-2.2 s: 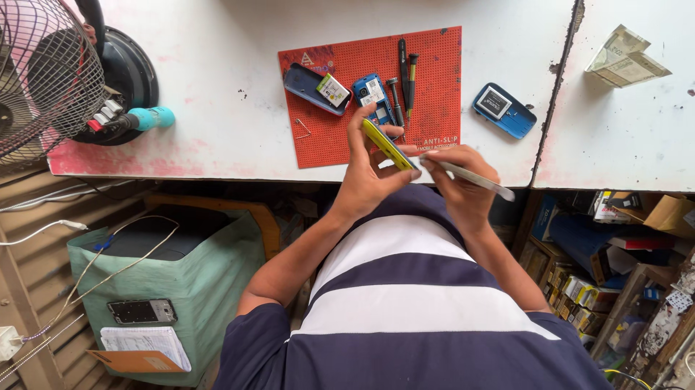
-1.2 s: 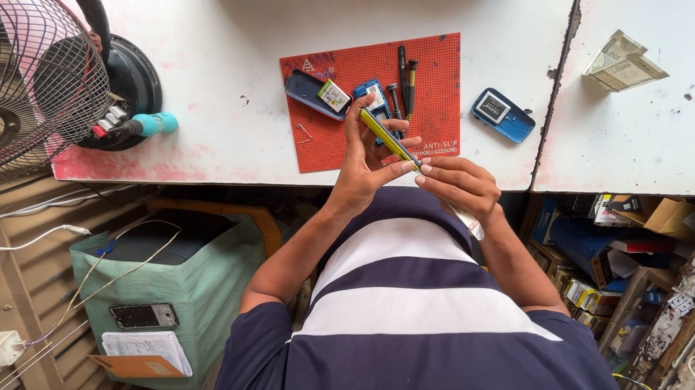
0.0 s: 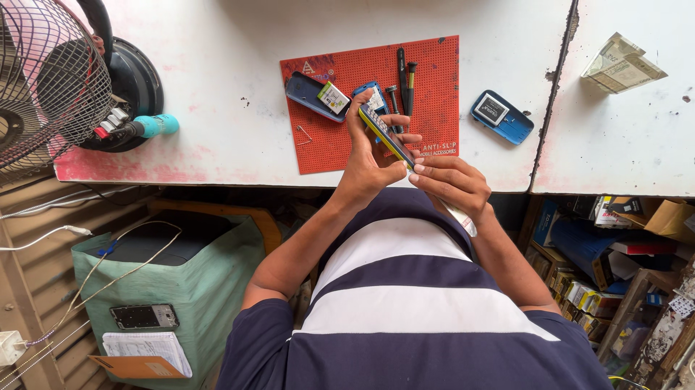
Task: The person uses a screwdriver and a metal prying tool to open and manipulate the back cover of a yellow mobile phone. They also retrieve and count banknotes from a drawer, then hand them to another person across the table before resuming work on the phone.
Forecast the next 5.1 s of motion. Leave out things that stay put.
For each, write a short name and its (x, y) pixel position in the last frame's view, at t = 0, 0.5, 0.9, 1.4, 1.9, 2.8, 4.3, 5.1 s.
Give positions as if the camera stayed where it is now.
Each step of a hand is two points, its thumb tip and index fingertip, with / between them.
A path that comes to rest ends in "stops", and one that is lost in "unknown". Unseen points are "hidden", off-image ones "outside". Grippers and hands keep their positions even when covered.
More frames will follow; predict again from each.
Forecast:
yellow and black keypad phone: (387, 136) (391, 137) (388, 135) (390, 132) (384, 134) (359, 187) (356, 186) (368, 122)
flat metal prying tool: (452, 208) (463, 165) (456, 176) (445, 175) (436, 185) (410, 226) (403, 218) (458, 132)
left hand: (403, 164)/(369, 94) (411, 166)/(373, 96) (418, 165)/(373, 95) (419, 158)/(379, 96) (413, 161)/(373, 100) (392, 208)/(354, 157) (392, 207)/(352, 163) (370, 119)/(370, 91)
right hand: (412, 176)/(412, 176) (419, 156)/(420, 146) (413, 160)/(415, 146) (416, 154)/(416, 139) (409, 160)/(402, 149) (384, 208)/(373, 199) (379, 204)/(369, 193) (445, 150)/(465, 120)

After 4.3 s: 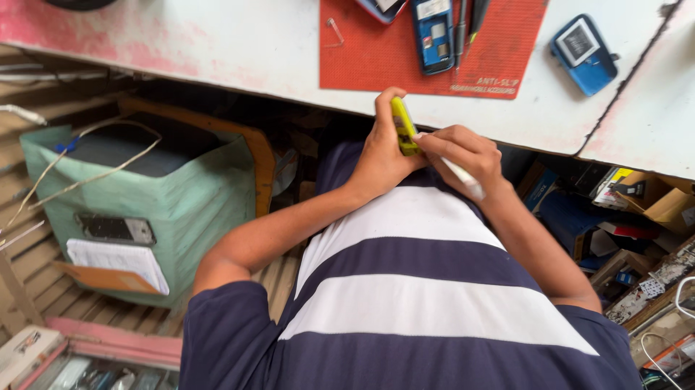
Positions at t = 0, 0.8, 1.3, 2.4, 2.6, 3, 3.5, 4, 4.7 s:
yellow and black keypad phone: (404, 125) (440, 41) (500, 16) (353, 42) stops
flat metal prying tool: (456, 172) (549, 78) (430, 72) stops
folded grey-green banknote: outside outside outside (286, 114) (290, 120) (294, 210) (293, 152) (258, 103) hidden
left hand: (434, 157)/(401, 94) (446, 37)/outside (507, 22)/outside (282, 131)/(281, 115) (279, 143)/(278, 128) (279, 231)/(277, 225) (266, 190)/(266, 179) (248, 137)/(231, 129) (239, 152)/(221, 144)
right hand: (425, 151)/(420, 136) (512, 100)/(551, 65) outside (510, 131)/(507, 131) (503, 124)/(496, 124) (490, 106)/(480, 108) (496, 102)/(486, 106) (500, 103)/(490, 106) (494, 100)/(484, 103)

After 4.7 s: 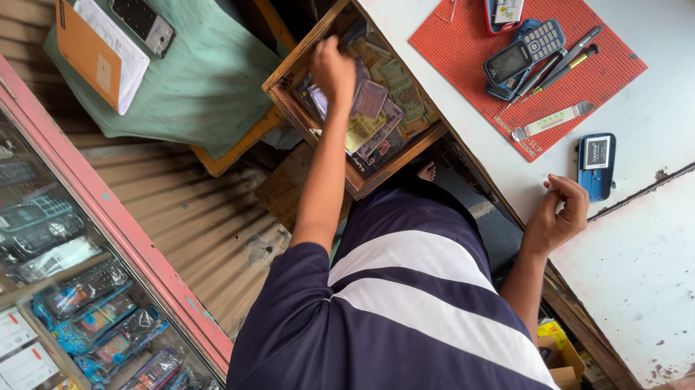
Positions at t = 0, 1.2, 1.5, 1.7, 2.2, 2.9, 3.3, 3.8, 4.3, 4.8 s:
bunch of purple and orange banknotes: hidden (427, 132) (452, 145) (457, 144) (461, 136) (479, 129) (474, 130) (441, 136) (500, 167) (526, 179)
left hand: (339, 51)/(334, 31) (378, 94)/(378, 86) (343, 85)/(348, 68) (341, 80)/(342, 71) (396, 102)/(393, 87) (350, 76)/(350, 57) (349, 62)/(349, 56) (424, 128)/(408, 118) (287, 127)/(304, 112) (393, 74)/(378, 56)
right hand: (557, 184)/(551, 179) (434, 118)/(435, 107) (462, 130)/(466, 120) (465, 131)/(470, 121) (466, 121)/(482, 114) (491, 127)/(524, 123) (482, 132)/(489, 118) (442, 143)/(453, 122) (517, 176)/(565, 156) (543, 191)/(594, 178)

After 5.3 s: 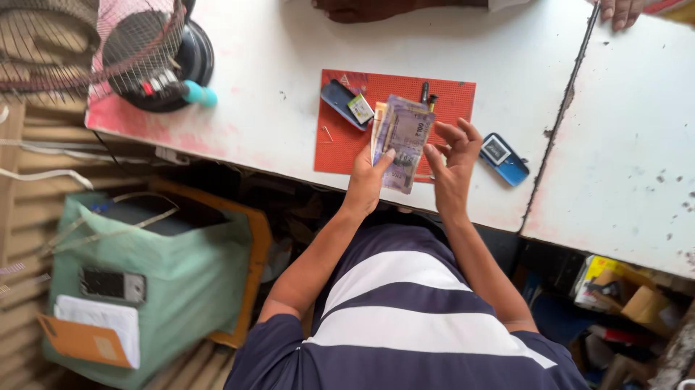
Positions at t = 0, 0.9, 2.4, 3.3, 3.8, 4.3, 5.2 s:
yellow and black keypad phone: (368, 115) (368, 115) (368, 115) (368, 115) (368, 115) (368, 115) (406, 129)
flat metal prying tool: (366, 156) (366, 156) (366, 156) (366, 156) (366, 156) (366, 156) (491, 107)
bunch of purple and orange banknotes: (402, 142) (467, 96) (502, 68) (563, 64) (647, 3) hidden hidden
left hand: (392, 148)/(396, 137) (445, 104)/(446, 84) (465, 79)/(464, 73) (472, 86)/(476, 88) (377, 55)/(376, 33) (417, 79)/(405, 69) (449, 105)/(440, 41)
right hand: (426, 145)/(460, 119) (490, 101)/(495, 89) (536, 78)/(554, 69) (569, 61)/(589, 48) (650, 9)/outside (559, 49)/(559, 35) (474, 140)/(499, 108)

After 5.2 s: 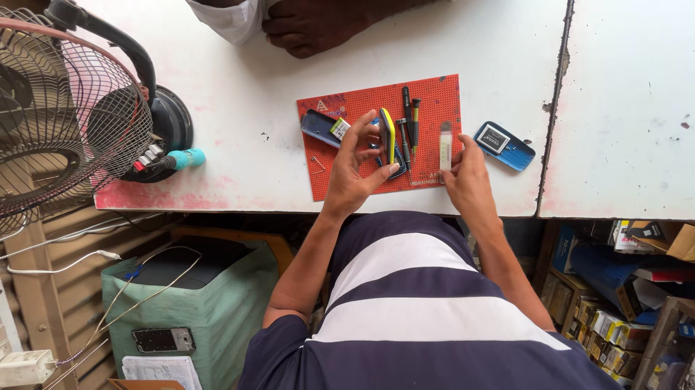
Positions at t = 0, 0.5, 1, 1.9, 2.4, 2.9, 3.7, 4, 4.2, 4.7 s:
yellow and black keypad phone: (388, 139) (389, 139) (392, 140) (379, 125) (383, 128) (378, 126) (380, 126) (392, 132) (405, 140) (394, 139)
flat metal prying tool: (445, 151) (453, 125) (432, 136) (481, 184) (462, 182) (442, 181) (450, 156) (490, 156) (493, 161) (492, 165)
left hand: (398, 169)/(374, 114) (388, 150)/(402, 137) (397, 152)/(357, 107) (388, 133)/(345, 92) (395, 139)/(351, 96) (396, 138)/(345, 97) (399, 142)/(352, 96) (406, 148)/(374, 108) (406, 147)/(399, 123) (402, 146)/(417, 140)
right hand: (442, 171)/(459, 137) (438, 156)/(432, 138) (411, 162)/(414, 140) (442, 179)/(446, 170) (426, 165)/(434, 159) (416, 163)/(425, 155) (418, 159)/(421, 150) (442, 158)/(452, 149) stops

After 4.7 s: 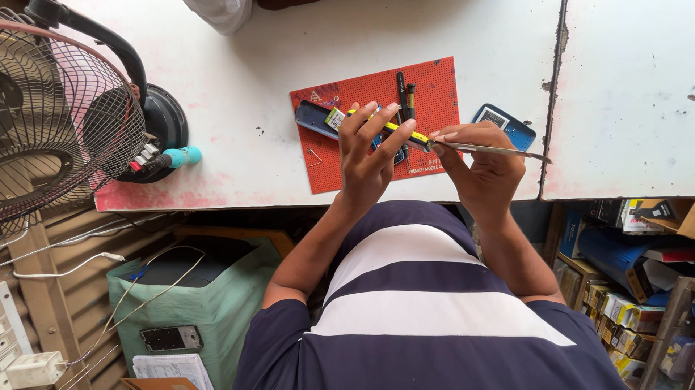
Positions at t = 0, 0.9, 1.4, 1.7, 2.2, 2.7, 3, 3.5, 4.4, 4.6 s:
yellow and black keypad phone: (391, 128) (392, 129) (404, 125) (400, 130) (388, 127) (386, 124) (382, 124) (377, 168) (367, 198) (368, 198)
flat metal prying tool: (491, 149) (465, 131) (464, 160) (452, 187) (483, 180) (469, 181) (457, 181) (436, 199) (415, 207) (420, 209)
left hand: (399, 135)/(414, 128) (396, 142)/(418, 124) (398, 132)/(387, 100) (396, 138)/(362, 88) (397, 133)/(350, 82) (399, 134)/(354, 86) (397, 137)/(354, 88) (389, 173)/(363, 142) (384, 206)/(362, 182) (385, 205)/(365, 178)
right hand: (437, 147)/(452, 136) (433, 137)/(436, 128) (424, 154)/(432, 147) (411, 158)/(423, 155) (436, 157)/(445, 152) (429, 156)/(436, 150) (422, 157)/(429, 152) (413, 195)/(413, 188) (397, 216)/(398, 211) (398, 218)/(400, 212)

